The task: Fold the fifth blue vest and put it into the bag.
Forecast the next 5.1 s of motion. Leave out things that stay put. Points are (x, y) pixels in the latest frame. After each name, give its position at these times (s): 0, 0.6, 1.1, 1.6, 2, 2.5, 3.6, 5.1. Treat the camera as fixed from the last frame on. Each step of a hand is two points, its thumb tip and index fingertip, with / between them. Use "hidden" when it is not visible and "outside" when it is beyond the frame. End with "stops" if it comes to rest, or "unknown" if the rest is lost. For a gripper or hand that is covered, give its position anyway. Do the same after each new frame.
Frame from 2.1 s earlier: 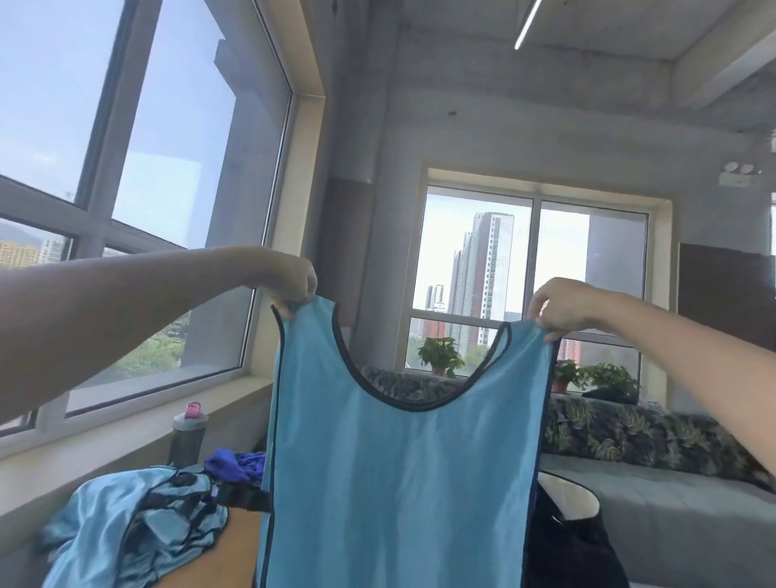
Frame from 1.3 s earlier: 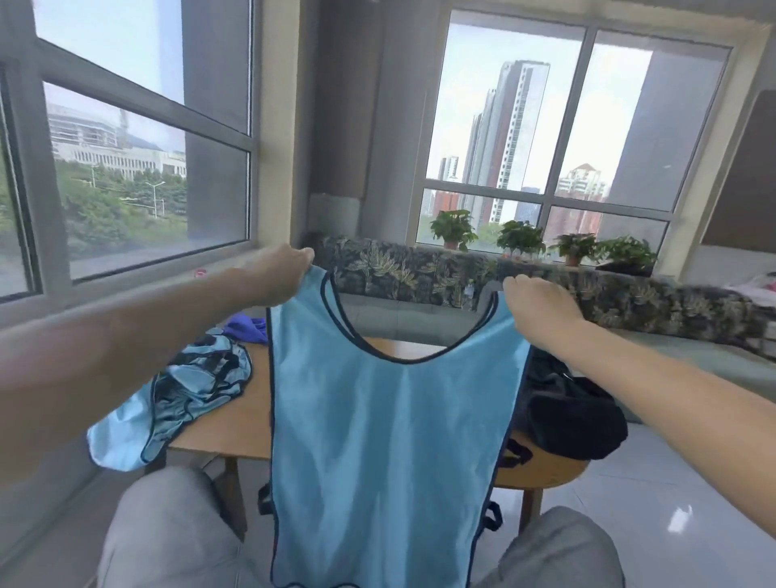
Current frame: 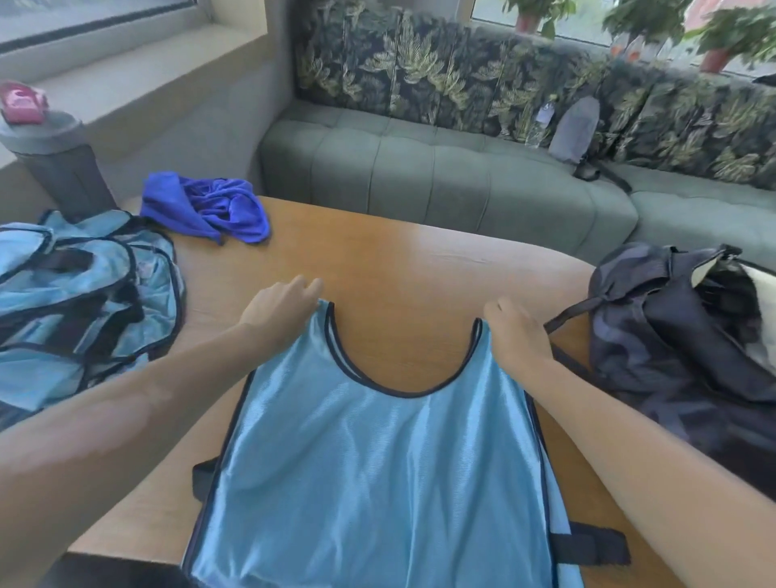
light blue vest with black trim: (386, 497) (388, 491) (392, 399) (388, 357) (388, 365) (403, 391) (414, 410) (410, 419)
left hand: (305, 304)/(302, 301) (335, 347)/(336, 321) (360, 267)/(359, 244) (364, 230)/(361, 211) (350, 330)/(340, 298) (360, 379)/(350, 340) (252, 479)/(248, 488) (237, 472)/(220, 452)
right hand: (512, 331)/(496, 325) (469, 359)/(469, 332) (450, 281)/(455, 262) (468, 240)/(465, 234) (449, 351)/(463, 324) (538, 415)/(546, 376) (588, 516)/(578, 513) (590, 506)/(613, 492)

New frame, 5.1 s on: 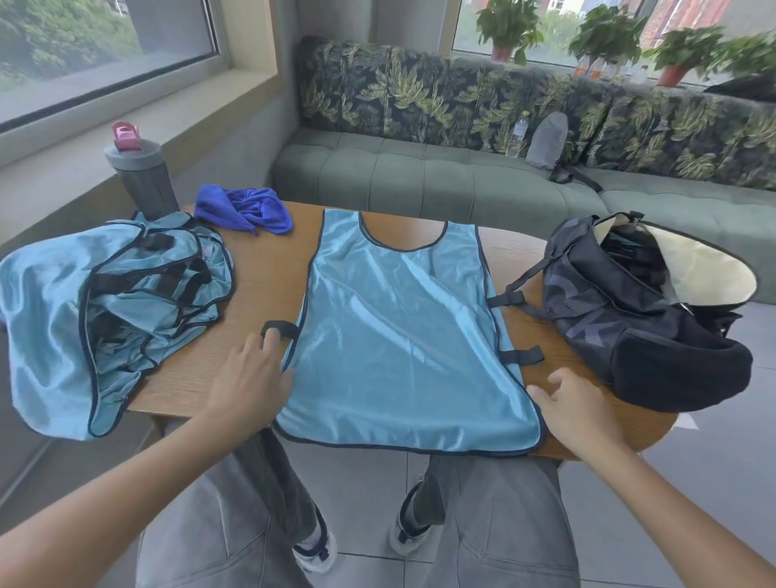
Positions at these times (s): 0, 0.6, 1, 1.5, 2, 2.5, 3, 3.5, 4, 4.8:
light blue vest with black trim: (403, 333) (399, 333) (398, 334) (395, 331) (394, 330) (397, 334) (401, 339) (399, 352) (398, 342) (405, 386)
left hand: (286, 371)/(275, 355) (335, 330)/(330, 302) (334, 332)/(329, 303) (333, 334)/(328, 305) (316, 354)/(322, 326) (257, 432)/(293, 402) (261, 418)/(282, 411) (308, 384)/(298, 379) (291, 339)/(292, 347) (260, 318)/(248, 343)
right hand: (532, 388)/(550, 382) (480, 332)/(492, 306) (464, 299)/(477, 280) (463, 330)/(468, 301) (482, 419)/(480, 379) (519, 475)/(493, 429) (552, 455)/(520, 429) (532, 400)/(529, 397) (540, 369)/(537, 365) (585, 366)/(586, 380)

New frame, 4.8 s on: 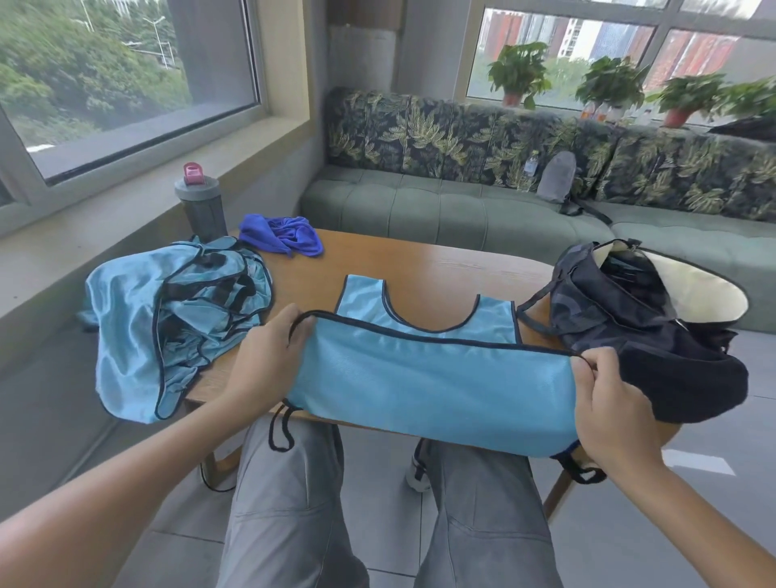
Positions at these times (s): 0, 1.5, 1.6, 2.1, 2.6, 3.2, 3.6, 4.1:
light blue vest with black trim: (427, 376) (419, 356) (421, 356) (424, 312) (437, 182) (414, 328) (416, 331) (406, 336)
left hand: (308, 317)/(297, 338) (359, 288)/(359, 277) (362, 287)/(358, 276) (348, 241)/(346, 236) (340, 151)/(341, 149) (326, 359)/(329, 362) (346, 305)/(357, 304) (310, 307)/(334, 311)
right hand: (580, 362)/(581, 374) (492, 306)/(493, 296) (491, 305)/(493, 295) (512, 263)/(518, 265) (543, 170)/(542, 171) (510, 389)/(507, 393) (492, 392)/(499, 381) (462, 387)/(463, 381)

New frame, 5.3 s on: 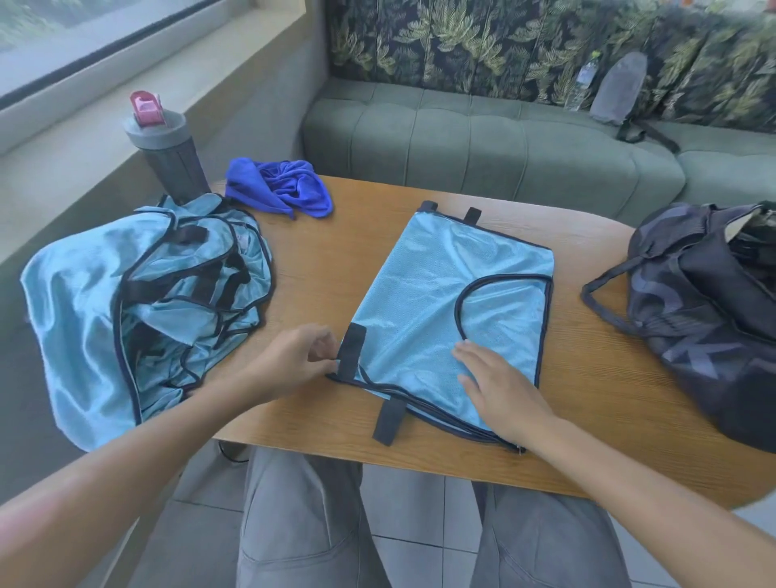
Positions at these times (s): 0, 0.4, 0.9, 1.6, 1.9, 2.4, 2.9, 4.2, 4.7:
light blue vest with black trim: (451, 321) (450, 323) (451, 322) (451, 324) (454, 327) (446, 374) (452, 403) (455, 344) (423, 376)
left hand: (336, 364)/(329, 360) (337, 373)/(327, 368) (331, 376)/(325, 366) (308, 369)/(341, 374) (318, 395)/(344, 377) (318, 454)/(341, 446) (337, 452)/(359, 432) (395, 355)/(368, 332) (371, 327)/(384, 292)
right hand: (464, 372)/(456, 345) (465, 375)/(457, 348) (466, 375)/(456, 349) (480, 377)/(468, 354) (497, 461)/(498, 411) (537, 489)/(519, 472) (569, 485)/(566, 476) (416, 350)/(403, 337) (435, 333)/(427, 296)

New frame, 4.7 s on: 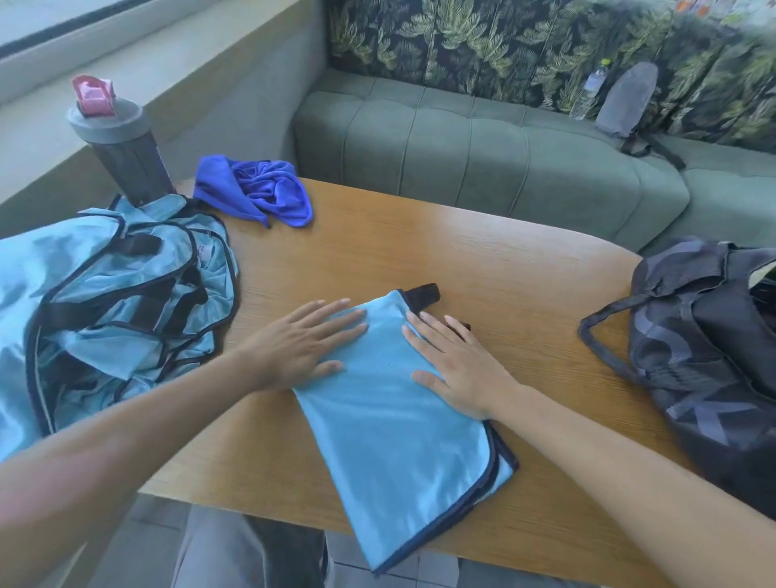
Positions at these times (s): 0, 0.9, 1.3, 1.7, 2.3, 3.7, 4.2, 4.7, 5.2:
light blue vest with black trim: (398, 418) (398, 432) (401, 477) (408, 420) (411, 395) (416, 399) (429, 413) (421, 413) (432, 481)
left hand: (343, 359)/(360, 318) (317, 545)/(347, 445) (294, 528)/(363, 490) (348, 409)/(363, 426) (338, 353)/(336, 376) (392, 387)/(396, 351) (398, 426)/(380, 384) (334, 406)/(402, 393) (369, 524)/(400, 473)
right hand: (415, 369)/(409, 325) (455, 568)/(446, 444) (501, 540)/(454, 495) (479, 435)/(476, 434) (477, 369)/(494, 402) (499, 427)/(476, 390) (541, 439)/(510, 393) (433, 473)/(432, 426) outside/(467, 498)

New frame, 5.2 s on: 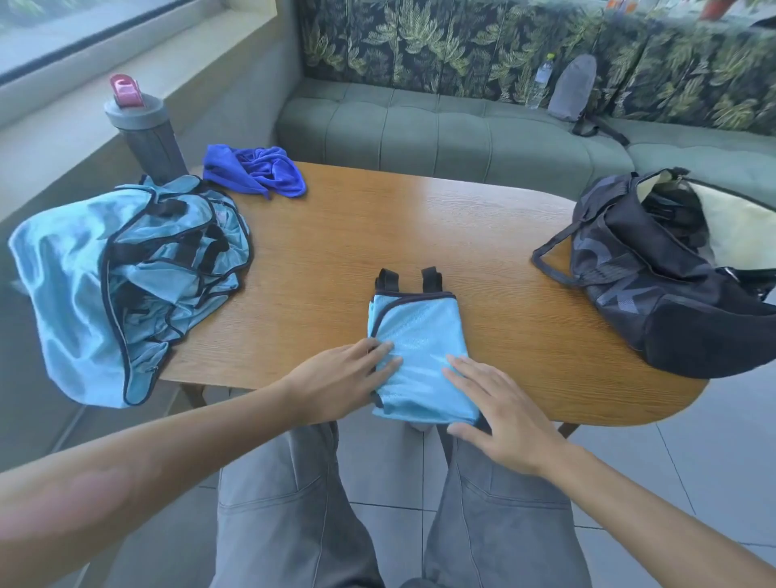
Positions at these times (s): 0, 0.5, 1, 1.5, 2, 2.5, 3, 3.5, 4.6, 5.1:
light blue vest with black trim: (420, 355) (414, 352) (417, 322) (409, 316) (415, 324) (411, 315) (432, 273) (514, 280) (733, 241) (677, 272)
black duffel bag: (675, 273) (675, 273) (675, 273) (675, 273) (675, 273) (675, 273) (675, 273) (675, 273) (669, 290) (651, 289)
left hand: (375, 393)/(395, 355) (365, 399)/(399, 356) (382, 312)/(382, 321) (381, 290)/(362, 316) (395, 307)/(401, 296) (406, 309)/(409, 291) (429, 272)/(433, 251) (528, 263)/(491, 283) (661, 251)/(676, 219) (633, 269)/(653, 280)
right hand: (450, 419)/(447, 366) (456, 410)/(442, 372) (452, 312)/(455, 327) (443, 290)/(456, 308) (433, 310)/(449, 314) (439, 311)/(437, 293) (460, 294)/(455, 302) (503, 273)/(489, 272) (769, 237)/(754, 236) (694, 245)/(679, 252)

